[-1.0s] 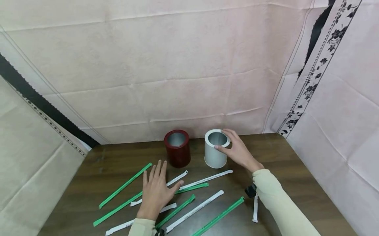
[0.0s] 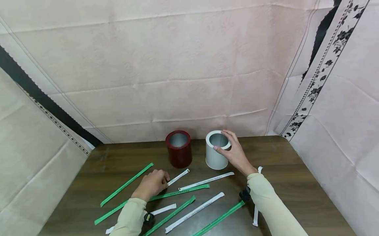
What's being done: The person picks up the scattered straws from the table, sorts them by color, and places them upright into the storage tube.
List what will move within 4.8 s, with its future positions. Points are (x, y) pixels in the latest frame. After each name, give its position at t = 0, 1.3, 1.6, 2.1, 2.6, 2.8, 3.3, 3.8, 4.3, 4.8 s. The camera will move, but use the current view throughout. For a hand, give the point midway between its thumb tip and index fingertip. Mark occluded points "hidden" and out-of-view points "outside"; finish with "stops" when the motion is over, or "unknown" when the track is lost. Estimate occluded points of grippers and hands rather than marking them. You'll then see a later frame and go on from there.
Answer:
white wrapped straw: (168, 184) (202, 116) (209, 127) (209, 140) stops
white wrapped straw: (152, 213) (152, 213) (152, 213) (152, 213) (152, 213) (152, 213) (146, 226) (161, 206) (175, 186) (203, 137)
left hand: (167, 184) (201, 115) (207, 125) (206, 142) (180, 165) (162, 191) (148, 221) unknown

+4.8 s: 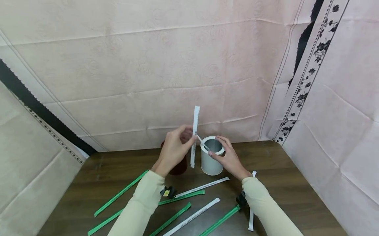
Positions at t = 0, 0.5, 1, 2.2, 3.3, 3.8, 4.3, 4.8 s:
white wrapped straw: (195, 136) (212, 125) (215, 141) stops
white wrapped straw: (203, 187) (203, 187) (203, 187) (203, 187) (198, 137) (212, 124) (217, 141) (217, 139)
left hand: (195, 134) (212, 122) (214, 139) (201, 186) (195, 143) (211, 124) (215, 142) (206, 152)

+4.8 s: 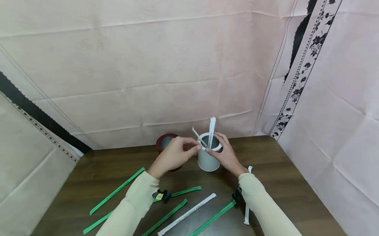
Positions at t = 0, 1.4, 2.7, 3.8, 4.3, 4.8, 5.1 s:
white wrapped straw: (187, 214) (198, 211) (215, 129) (211, 136) hidden hidden hidden
left hand: (201, 149) (194, 212) (213, 125) (191, 135) (203, 146) stops
right hand: (208, 141) (208, 142) (207, 143) (207, 143) (207, 144) (220, 150) (241, 167)

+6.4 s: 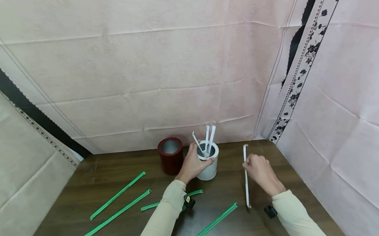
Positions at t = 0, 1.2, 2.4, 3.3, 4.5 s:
white tube container: (207, 161) (207, 162) (216, 157) stops
white wrapped straw: (246, 176) (209, 142) hidden hidden hidden
green wrapped straw: (191, 194) (191, 194) (171, 200) (167, 198) (156, 134)
left hand: (206, 149) (204, 145) (172, 202) (168, 202) (157, 142)
right hand: (245, 165) (213, 149) (217, 145) (167, 144) (176, 148)

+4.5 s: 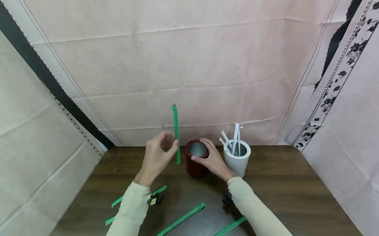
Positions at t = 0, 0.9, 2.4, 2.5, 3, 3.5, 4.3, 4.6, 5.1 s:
green wrapped straw: (177, 134) (207, 146) stops
green wrapped straw: (156, 193) (156, 193) hidden (161, 178) (188, 123) (195, 146) hidden hidden hidden
green wrapped straw: (119, 201) (119, 201) (119, 201) (119, 201) (119, 201) (119, 201) (119, 201) (141, 184) (150, 177)
left hand: (177, 141) (193, 142) unknown

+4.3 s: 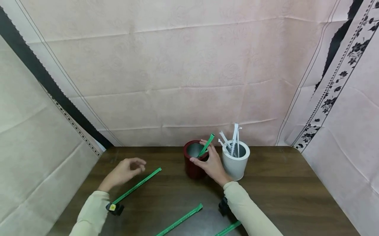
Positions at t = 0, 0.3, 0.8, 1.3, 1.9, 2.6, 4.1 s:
green wrapped straw: (135, 187) (136, 187) (145, 179) (165, 127) (183, 137) (185, 153) (185, 153)
green wrapped straw: (224, 232) (224, 232) (224, 232) (224, 232) (224, 232) (224, 232) (213, 233)
left hand: (145, 168) (137, 184) (145, 178) (166, 130) (183, 137) (186, 147) (193, 152)
right hand: (194, 150) (195, 150) (194, 150) (194, 150) (195, 150) (196, 148) (222, 228)

